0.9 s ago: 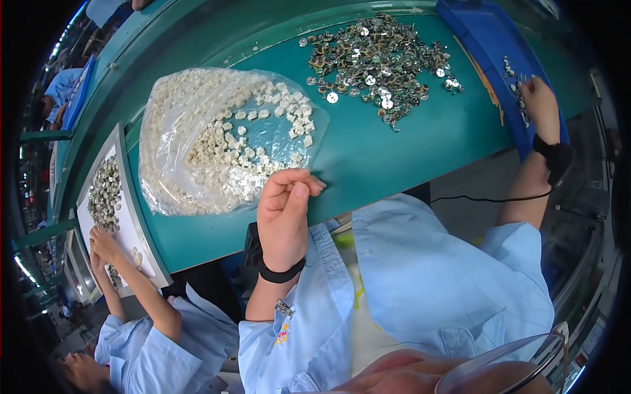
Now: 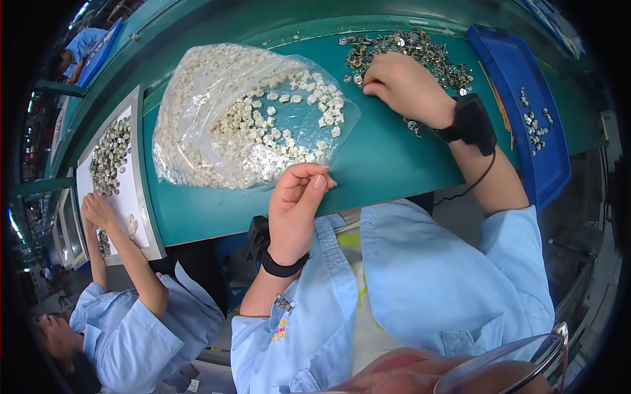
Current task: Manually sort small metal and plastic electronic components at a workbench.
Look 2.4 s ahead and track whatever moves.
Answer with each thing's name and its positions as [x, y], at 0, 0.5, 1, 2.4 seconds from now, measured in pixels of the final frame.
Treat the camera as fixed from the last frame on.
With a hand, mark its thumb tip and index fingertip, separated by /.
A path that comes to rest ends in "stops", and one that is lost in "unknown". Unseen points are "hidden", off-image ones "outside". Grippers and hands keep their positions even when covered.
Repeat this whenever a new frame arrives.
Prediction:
small round metal component: hidden [366, 94] [316, 181] [245, 200]
left hand: [320, 179]/[324, 168] [319, 175]/[320, 162] [321, 189]/[307, 169] [243, 209]/[243, 190]
right hand: [369, 87]/[370, 78] [370, 105]/[368, 100] [338, 184]/[332, 181] [257, 148]/[258, 137]

